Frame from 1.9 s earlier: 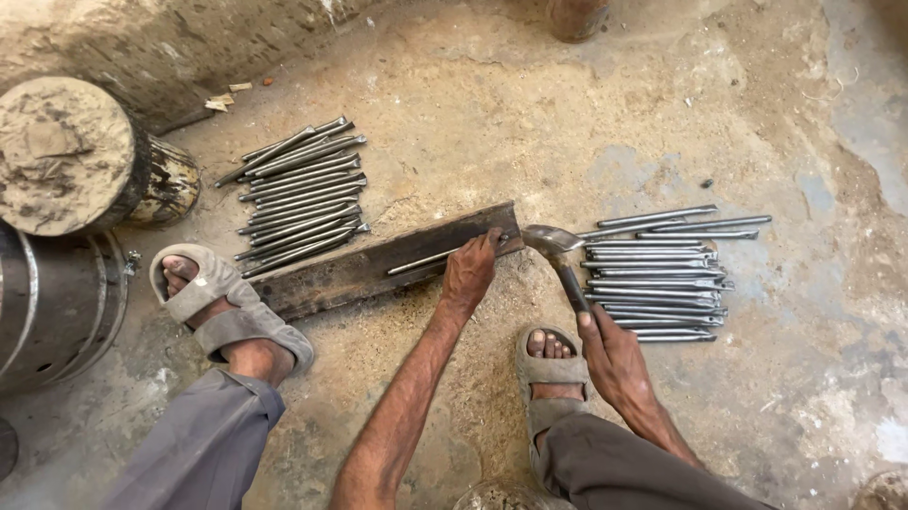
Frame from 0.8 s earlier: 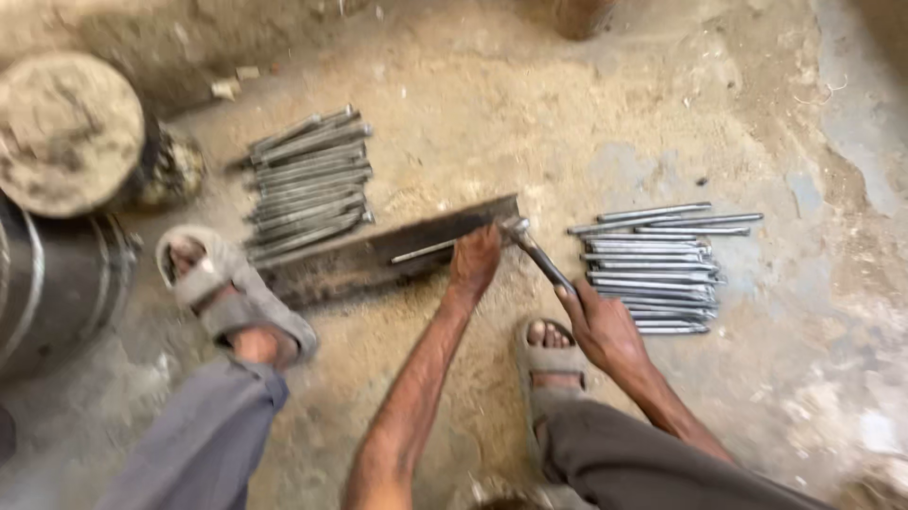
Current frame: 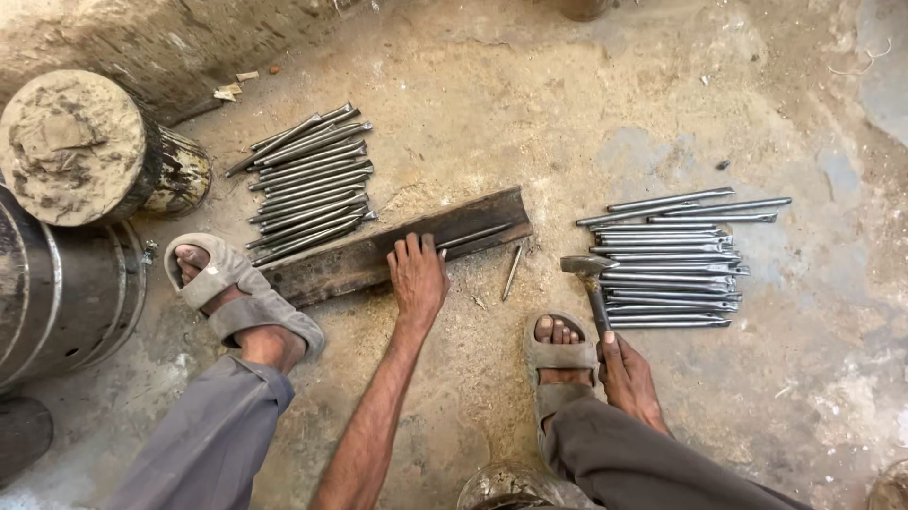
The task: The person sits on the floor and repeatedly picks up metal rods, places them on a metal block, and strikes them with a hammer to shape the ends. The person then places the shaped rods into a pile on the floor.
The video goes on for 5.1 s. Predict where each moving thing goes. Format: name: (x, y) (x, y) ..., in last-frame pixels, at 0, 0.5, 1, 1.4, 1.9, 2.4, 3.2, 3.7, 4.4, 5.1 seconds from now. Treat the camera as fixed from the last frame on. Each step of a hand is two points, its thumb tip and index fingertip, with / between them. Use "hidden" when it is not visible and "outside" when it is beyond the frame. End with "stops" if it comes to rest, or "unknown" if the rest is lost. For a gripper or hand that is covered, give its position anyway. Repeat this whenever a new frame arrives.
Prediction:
hammer: (596, 297) (566, 273) (534, 259) (554, 273) (536, 261) (549, 260) (589, 268) (584, 272) (560, 270) (559, 276)
steel rod with flattened end: (455, 242) (475, 264) (470, 270) (473, 271) (470, 270) (476, 271) (480, 272) (480, 269) (636, 251) hidden
left hand: (442, 259)/(426, 238) (455, 286)/(451, 277) (458, 286)/(457, 283) (460, 290)/(459, 286) (460, 292)/(454, 280) (470, 289)/(462, 284) (475, 292)/(471, 291) (475, 288)/(471, 293) (645, 271)/(643, 250) (321, 204)/(319, 172)
right hand: (611, 336)/(597, 360) (586, 309)/(581, 321) (556, 284)/(559, 297) (555, 279)/(558, 282) (556, 288)/(562, 295) (568, 288)/(569, 299) (591, 293)/(581, 292) (594, 305)/(589, 310) (590, 321)/(604, 302) (577, 313)/(598, 305)

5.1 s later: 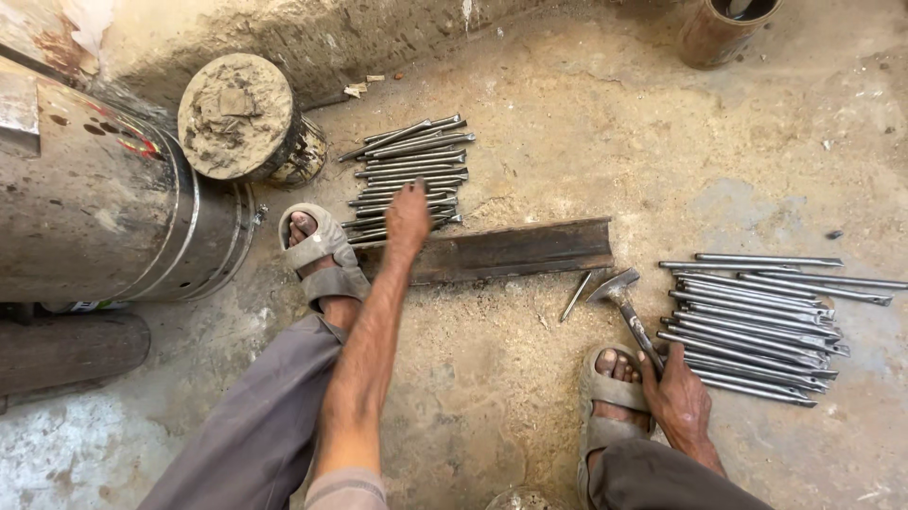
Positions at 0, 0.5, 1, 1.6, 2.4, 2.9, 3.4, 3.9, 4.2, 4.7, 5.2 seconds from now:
hammer: (631, 317) (636, 322) (635, 321) (633, 327) (632, 326) (632, 326) (631, 324) (632, 323) (630, 318) (638, 306) (646, 304)
short steel punch: (575, 296) (575, 296) (575, 296) (575, 296) (575, 296) (575, 296) (575, 296) (575, 296) (582, 289) (594, 310) (580, 242)
steel rod with flattened end: hidden (411, 191) (547, 254) (542, 262) (541, 266) (538, 262) stops
left hand: (415, 204)/(419, 175) (413, 211)/(408, 187) (539, 259)/(550, 246) (528, 268)/(535, 257) (540, 274)/(539, 259) (527, 263)/(537, 250) (522, 262)/(540, 255) (556, 280)/(552, 265) (576, 314)/(573, 286) (594, 319)/(589, 301) (579, 254)/(575, 224)
right hand: (644, 359)/(668, 355) (646, 359)/(670, 349) (647, 362)/(667, 354) (645, 368)/(664, 360) (646, 368)/(664, 359) (645, 368)/(665, 358) (643, 365)/(663, 361) (644, 364)/(662, 357) (647, 361)/(660, 358) (646, 340)/(656, 338) (652, 336)/(658, 332)

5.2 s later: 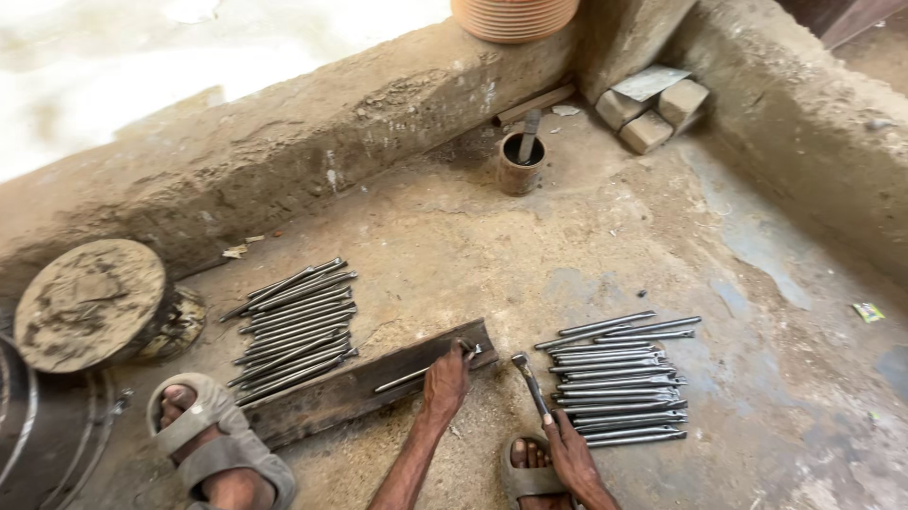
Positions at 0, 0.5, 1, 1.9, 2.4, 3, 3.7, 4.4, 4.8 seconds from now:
hammer: (535, 390) (537, 395) (536, 396) (536, 396) (519, 363) (513, 347) (522, 357) (553, 331) (556, 334)
right hand: (547, 418)/(553, 413) (550, 420)/(553, 417) (551, 424)/(552, 428) (550, 424)/(550, 431) (541, 396)/(538, 412) (538, 374)/(546, 371) (537, 384)/(544, 385) (562, 376)/(568, 368) (558, 378)/(556, 374)

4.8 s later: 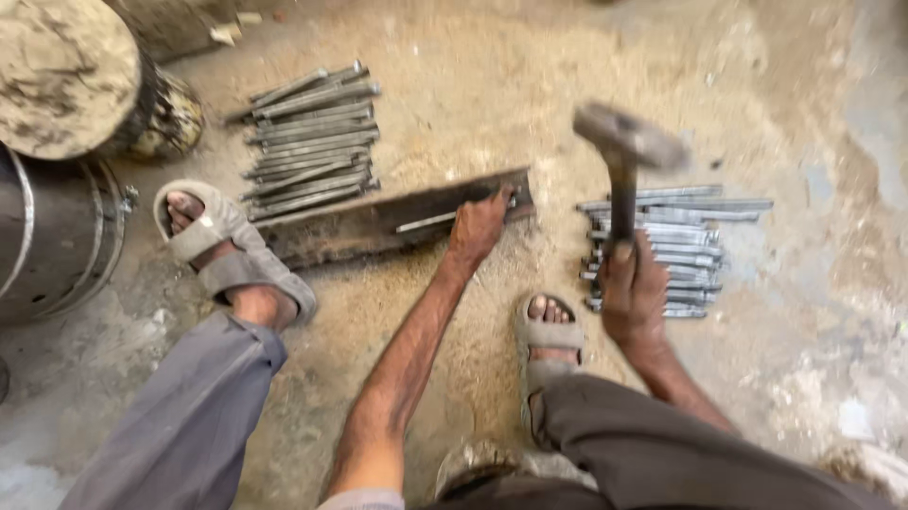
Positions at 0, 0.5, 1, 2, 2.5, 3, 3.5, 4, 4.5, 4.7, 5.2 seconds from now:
hammer: (623, 191) (618, 236) (581, 265) (552, 244) (581, 251) (585, 292) (561, 264) (541, 234) (575, 222) (537, 249) (537, 247)
short steel punch: (509, 193) (496, 208) (495, 215) (507, 198) (504, 201) (503, 250) stops
steel rod with flattened end: (455, 215) (455, 215) (455, 215) (455, 215) (455, 215) (458, 215) (465, 224) (469, 237) stops
left hand: (492, 208)/(506, 183) (497, 222)/(490, 210) (487, 224)/(488, 212) (496, 208)/(504, 190) (489, 211)/(498, 195) (451, 241)/(440, 213) (442, 239)/(439, 222) (445, 257)/(445, 235) (449, 259)/(450, 240) (451, 255)/(450, 236) (450, 255)/(444, 230)
right hand: (613, 241)/(607, 236) (629, 275)/(609, 300) (596, 301)/(583, 324) (575, 280)/(572, 290) (593, 284)/(589, 288) (598, 327)/(589, 348) (578, 297)/(570, 311) (558, 271)/(560, 282) (584, 263)/(576, 276) (556, 269)/(560, 277) (557, 273)/(559, 283)

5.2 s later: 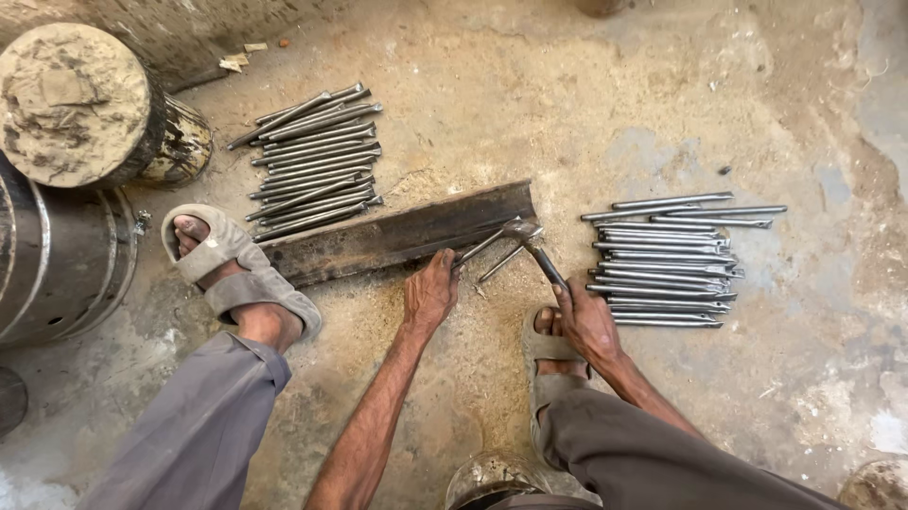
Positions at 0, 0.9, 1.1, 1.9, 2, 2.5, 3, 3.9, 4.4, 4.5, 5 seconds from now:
hammer: (542, 261) (557, 257) (550, 260) (569, 271) (538, 264) (547, 271) (588, 334) (589, 279) (600, 282) (600, 285) (593, 291)
steel rod with flattened end: (470, 254) (475, 253) (472, 255) (472, 254) (469, 256) (472, 251) (640, 248) hidden hidden hidden hidden
left hand: (455, 270)/(449, 245) (460, 271)/(451, 252) (459, 272)/(454, 253) (457, 272)/(454, 255) (458, 271)/(454, 255) (458, 268)/(454, 254) (635, 267)/(647, 250) (414, 161)/(405, 137) (311, 151)/(308, 111) (315, 139)/(309, 98) (314, 134)/(313, 110)
right hand: (563, 287)/(566, 296) (575, 289)/(574, 298) (567, 291)/(568, 303) (572, 286)/(568, 295) (561, 286)/(564, 295) (564, 297)/(565, 300) (591, 350)/(603, 351) (598, 306)/(606, 297) (614, 308)/(611, 324) (614, 312)/(610, 324) (609, 321)/(605, 333)

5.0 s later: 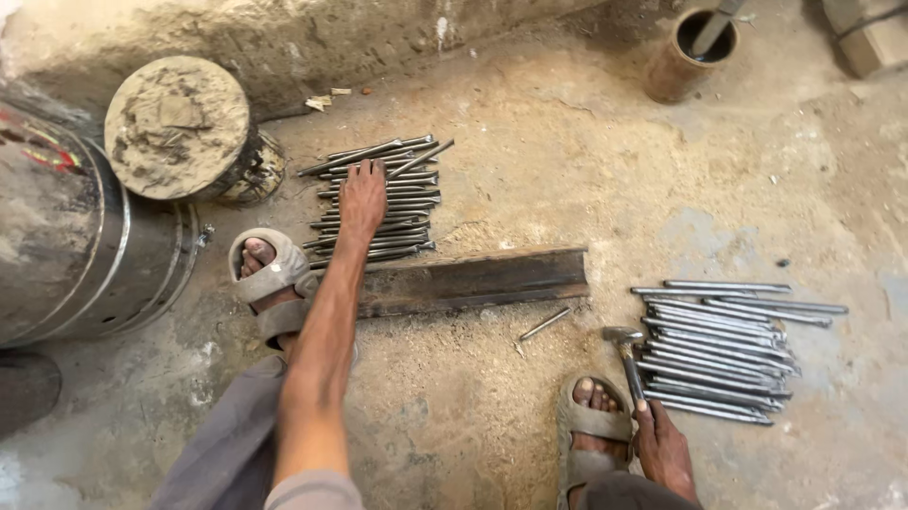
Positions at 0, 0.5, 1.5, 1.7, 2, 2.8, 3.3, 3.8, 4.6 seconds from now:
short steel punch: (543, 324) (543, 324) (543, 324) (543, 324) (549, 324) (552, 261) stops
steel rod with flattened end: (406, 169) (516, 274) (506, 289) stops
left hand: (376, 178)/(379, 156) (483, 280)/(497, 265) (531, 333)/(529, 309) (532, 332)/(537, 308) (530, 336)/(531, 306) (548, 267)/(538, 252) stops

